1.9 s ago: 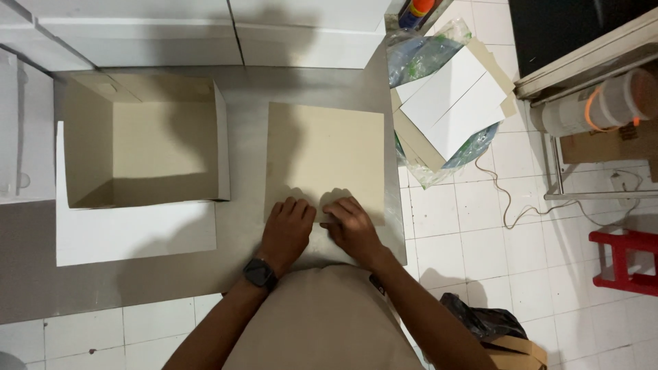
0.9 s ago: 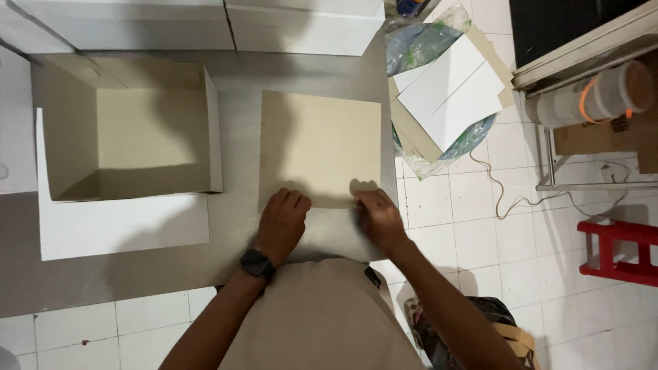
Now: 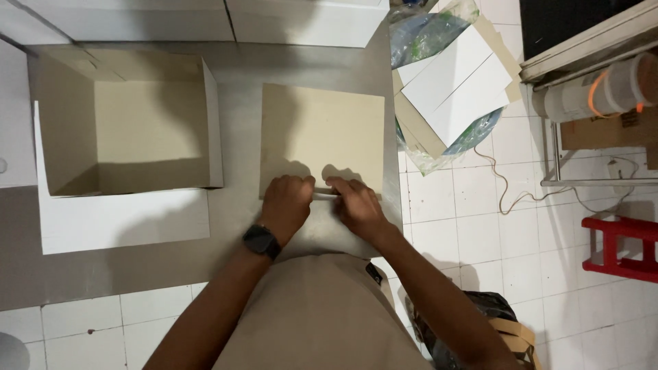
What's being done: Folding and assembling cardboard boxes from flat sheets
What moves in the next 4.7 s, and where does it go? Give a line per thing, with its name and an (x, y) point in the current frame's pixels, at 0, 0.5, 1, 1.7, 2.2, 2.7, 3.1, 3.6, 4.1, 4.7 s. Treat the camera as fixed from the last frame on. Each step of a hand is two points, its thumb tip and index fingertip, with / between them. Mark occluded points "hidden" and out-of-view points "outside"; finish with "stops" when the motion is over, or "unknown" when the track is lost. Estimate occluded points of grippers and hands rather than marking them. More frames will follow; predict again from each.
left hand: (304, 193)/(304, 196) (304, 179)/(303, 185) (304, 169)/(303, 164) (309, 194)/(309, 190) (310, 215)/(314, 196) (311, 217)/(313, 195) (311, 212)/(312, 192) (318, 218)/(311, 188) (316, 225)/(304, 188) (316, 220)/(304, 185)
right hand: (339, 199)/(327, 183) (337, 196)/(332, 165) (337, 197)/(332, 165) (337, 199)/(335, 163) (336, 197)/(335, 163) (322, 196)/(319, 169) (320, 193)/(321, 173) (320, 189)/(319, 171) (317, 188)/(314, 180) (316, 187)/(314, 181)

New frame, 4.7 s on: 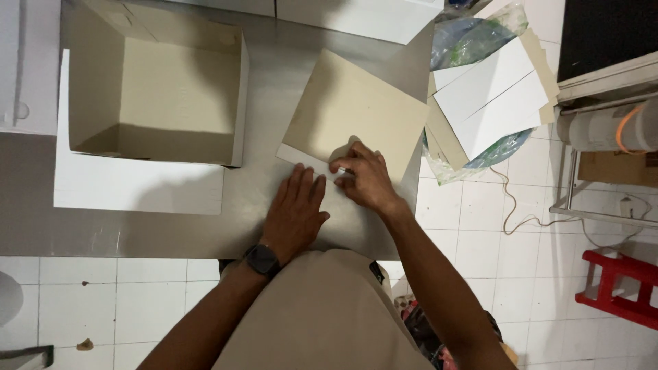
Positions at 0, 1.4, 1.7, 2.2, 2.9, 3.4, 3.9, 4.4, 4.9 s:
left hand: (330, 215)/(324, 178) (313, 205)/(316, 176) (312, 199)/(307, 169) (306, 193)/(294, 163) (303, 190)/(287, 161) (305, 189)/(296, 162) (319, 198)/(307, 167) (318, 197)/(308, 166) (317, 197)/(313, 169)
right hand: (335, 181)/(334, 175) (331, 178)/(333, 175) (332, 177)/(333, 174) (326, 176)/(334, 175) (295, 161)/(305, 161) (326, 171)/(337, 169) (320, 176)/(327, 179) (328, 180)/(339, 180) (355, 197)/(366, 196)

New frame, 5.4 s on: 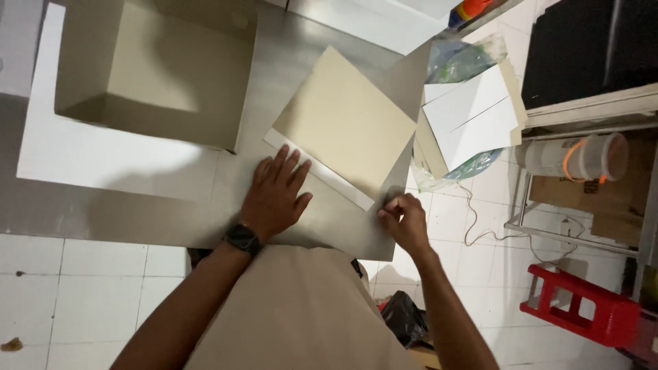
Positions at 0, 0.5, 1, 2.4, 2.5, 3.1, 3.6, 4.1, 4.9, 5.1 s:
beige cardboard sheet with white underside and edge flaps: (341, 125) (346, 129) (343, 139) (337, 137) (338, 138) (343, 142) (357, 161) (355, 159) (360, 166) (362, 165)
left hand: (311, 194)/(309, 163) (317, 179)/(321, 173) (310, 192)/(308, 173) (306, 209)/(305, 174) (306, 210)/(305, 173) (297, 175)/(277, 139) (290, 140)/(283, 129) (277, 162)/(284, 160) (323, 200)/(330, 173) (331, 222)/(341, 188)
right hand: (379, 211)/(389, 210) (361, 212)/(361, 209) (321, 217)/(319, 211) (322, 205)/(328, 198) (319, 205)/(326, 198) (319, 226)/(312, 204) (329, 249)/(328, 242) (327, 243)/(329, 239) (415, 214)/(425, 211) (401, 211)/(409, 210)

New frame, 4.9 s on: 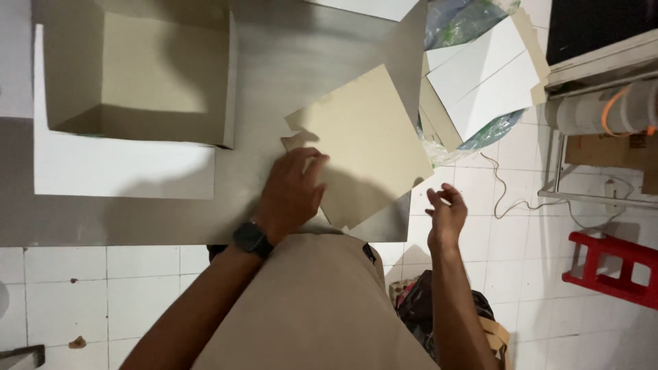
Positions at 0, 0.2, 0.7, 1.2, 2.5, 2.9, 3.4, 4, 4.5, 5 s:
beige cardboard sheet with white underside and edge flaps: (358, 146) (361, 145) (330, 165) (321, 159) stops
left hand: (323, 186)/(327, 157) (335, 208)/(341, 172) (349, 199)/(344, 194) (362, 172)/(371, 126) (365, 173)/(372, 125) (363, 175)/(370, 132) (361, 176)/(369, 143) (360, 173)/(365, 145) stops
right hand: (425, 191)/(437, 186) (411, 189)/(420, 187) (384, 146)/(394, 132) (380, 149)/(391, 133) (379, 210)/(388, 180) (380, 201)/(385, 188) (378, 173)/(386, 165) (369, 141)/(376, 140) (372, 174)/(381, 141) (393, 169)/(389, 147)

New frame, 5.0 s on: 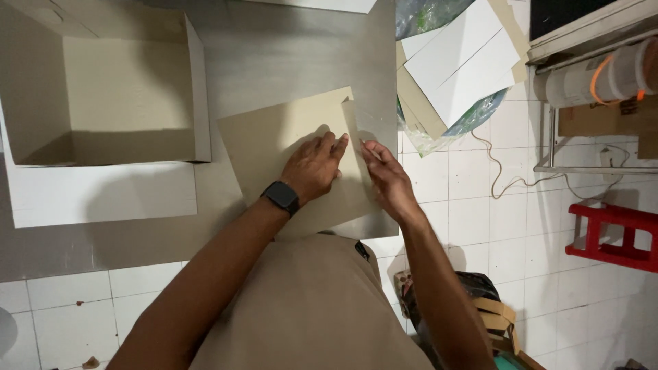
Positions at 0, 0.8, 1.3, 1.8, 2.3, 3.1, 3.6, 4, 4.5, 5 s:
beige cardboard sheet with white underside and edge flaps: (297, 161) (300, 161) (301, 160) (300, 162) (295, 158) (295, 159) (295, 159) (295, 161) (298, 175) (301, 127)
left hand: (339, 172)/(345, 140) (338, 166)/(338, 151) (329, 154)/(348, 131) (335, 156)/(343, 125) (328, 152)/(334, 117) (323, 153)/(332, 119) (321, 155)/(331, 119) (322, 161)/(331, 120) (257, 204)/(253, 180) (277, 206)/(266, 176)
right hand: (372, 166)/(367, 144) (328, 185)/(344, 150) (304, 199)/(327, 159) (316, 209)/(344, 152) (335, 175)/(345, 130) (356, 158)/(354, 133) (375, 190)/(368, 171) (379, 206)/(372, 187) (381, 217)/(389, 211) (396, 191)/(415, 180)

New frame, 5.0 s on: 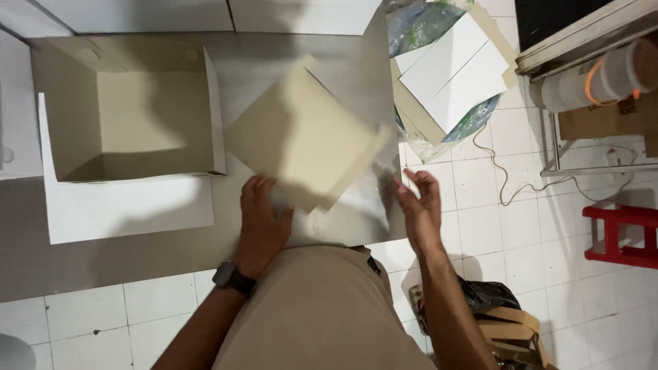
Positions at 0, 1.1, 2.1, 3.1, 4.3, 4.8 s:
beige cardboard sheet with white underside and edge flaps: (306, 135) (324, 141) (329, 134) (330, 137) (329, 131) (328, 128)
left hand: (288, 209)/(277, 182) (322, 200)/(320, 185) (329, 190)/(333, 172) (325, 192)/(328, 188) (304, 182)/(300, 181) (311, 173)/(302, 166)
right hand: (399, 188)/(416, 177) (385, 187)/(379, 181) (389, 178)/(404, 167) (365, 194)/(359, 182) (367, 189)/(369, 179) (359, 173)/(363, 162)

